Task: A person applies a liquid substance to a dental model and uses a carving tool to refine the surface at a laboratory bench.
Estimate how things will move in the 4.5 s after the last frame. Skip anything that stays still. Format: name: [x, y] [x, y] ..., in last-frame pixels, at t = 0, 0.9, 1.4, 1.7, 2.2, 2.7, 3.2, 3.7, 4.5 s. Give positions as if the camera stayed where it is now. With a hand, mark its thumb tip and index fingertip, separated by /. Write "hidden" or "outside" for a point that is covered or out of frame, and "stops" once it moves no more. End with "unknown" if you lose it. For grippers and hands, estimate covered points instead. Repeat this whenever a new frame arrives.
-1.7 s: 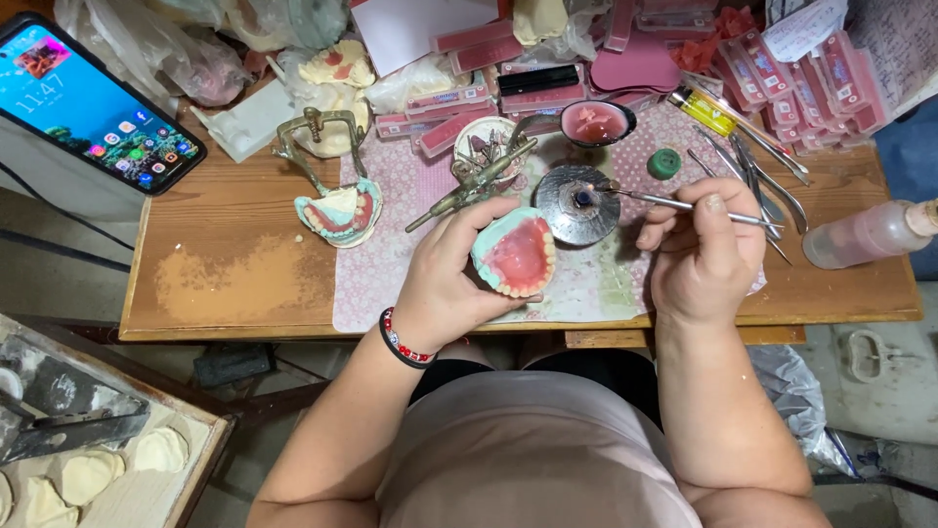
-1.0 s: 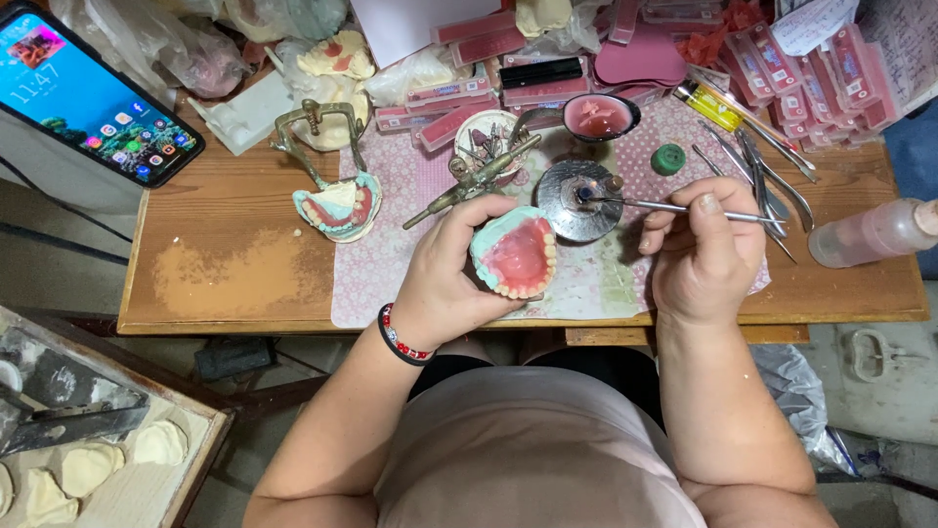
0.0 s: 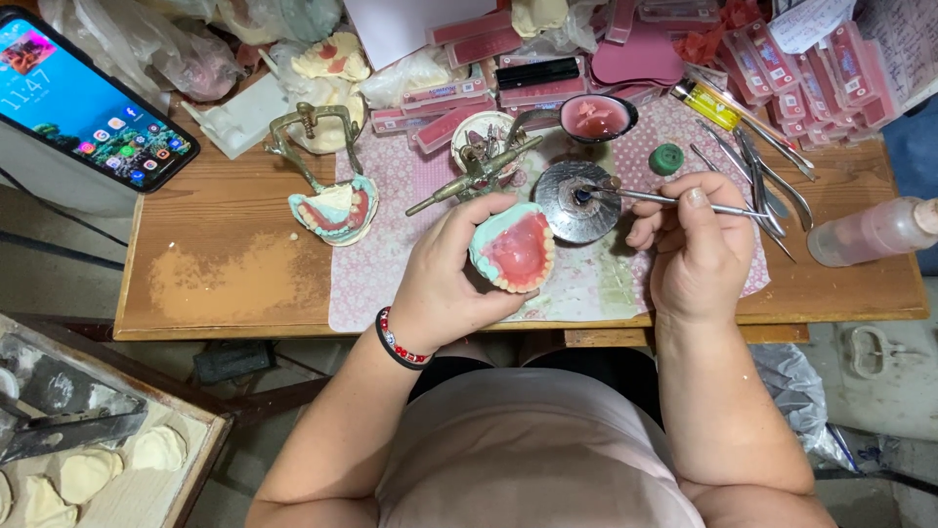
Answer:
metal wax carving tool: [677, 202] [676, 202] [695, 211] [607, 268] [601, 273] [606, 272] [603, 272] [698, 199] [674, 190]
left hand: [531, 286]/[509, 201] [527, 288]/[509, 198] [525, 301]/[520, 208] [533, 298]/[520, 213] [530, 303]/[515, 209] [530, 302]/[517, 207] [528, 301]/[517, 207] [521, 303]/[517, 210] [529, 290]/[499, 201]
right hand: [690, 192]/[673, 190] [692, 190]/[672, 190] [707, 200]/[685, 202] [613, 270]/[602, 260] [600, 274]/[586, 269] [609, 272]/[595, 266] [601, 274]/[587, 269] [715, 186]/[700, 190] [700, 174]/[676, 180]

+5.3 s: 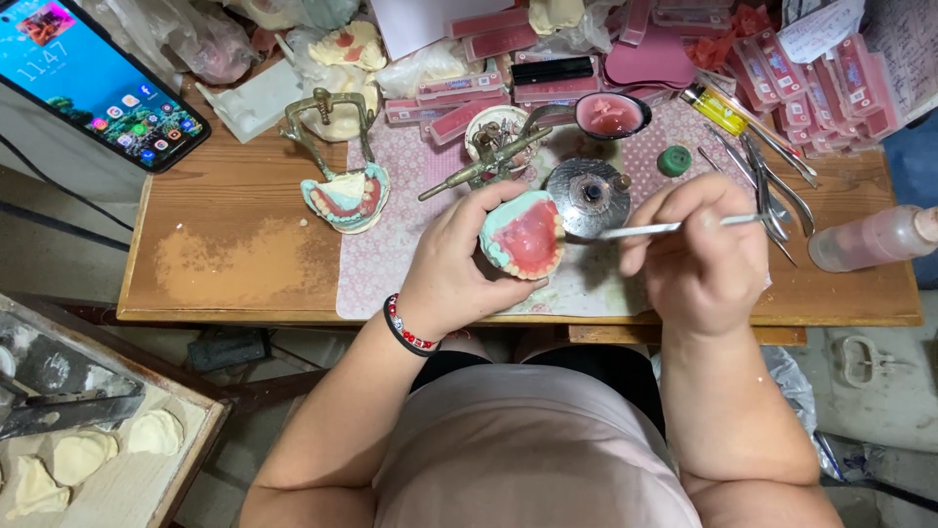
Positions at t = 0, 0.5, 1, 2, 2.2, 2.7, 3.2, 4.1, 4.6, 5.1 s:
metal wax carving tool: [667, 227] [619, 260] [621, 245] [623, 255] [623, 259] [714, 142] [719, 145] [623, 254] stops
right hand: [694, 214]/[669, 218] [621, 261]/[600, 258] [622, 243]/[601, 244] [622, 253]/[601, 254] [619, 260]/[600, 257] [734, 125]/[716, 128] [743, 127]/[715, 132] [628, 252]/[603, 250] stops

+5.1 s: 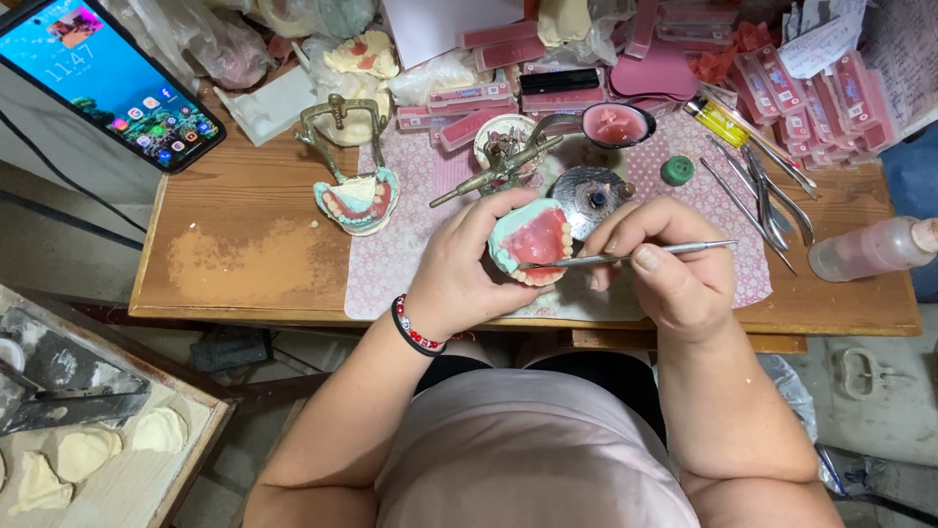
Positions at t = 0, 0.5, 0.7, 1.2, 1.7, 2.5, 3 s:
upper denture model with pink wax on a brass articulator arm: [529, 242] [529, 242] [528, 240] [527, 244] [537, 262] [551, 276] [561, 264]
metal wax carving tool: [627, 255] [721, 197] [732, 160] [620, 215] [613, 234] [626, 238] [626, 231]
left hand: [550, 283]/[531, 192] [546, 284]/[530, 196] [546, 283]/[529, 193] [551, 293]/[524, 193] [556, 303]/[537, 215] [556, 301]/[543, 230] [544, 291]/[508, 226]
right hand: [635, 255]/[612, 250] [739, 188]/[705, 187] [760, 147]/[726, 145] [562, 296]/[603, 238] [548, 310]/[604, 256] [560, 332]/[627, 260] [594, 309]/[625, 230]

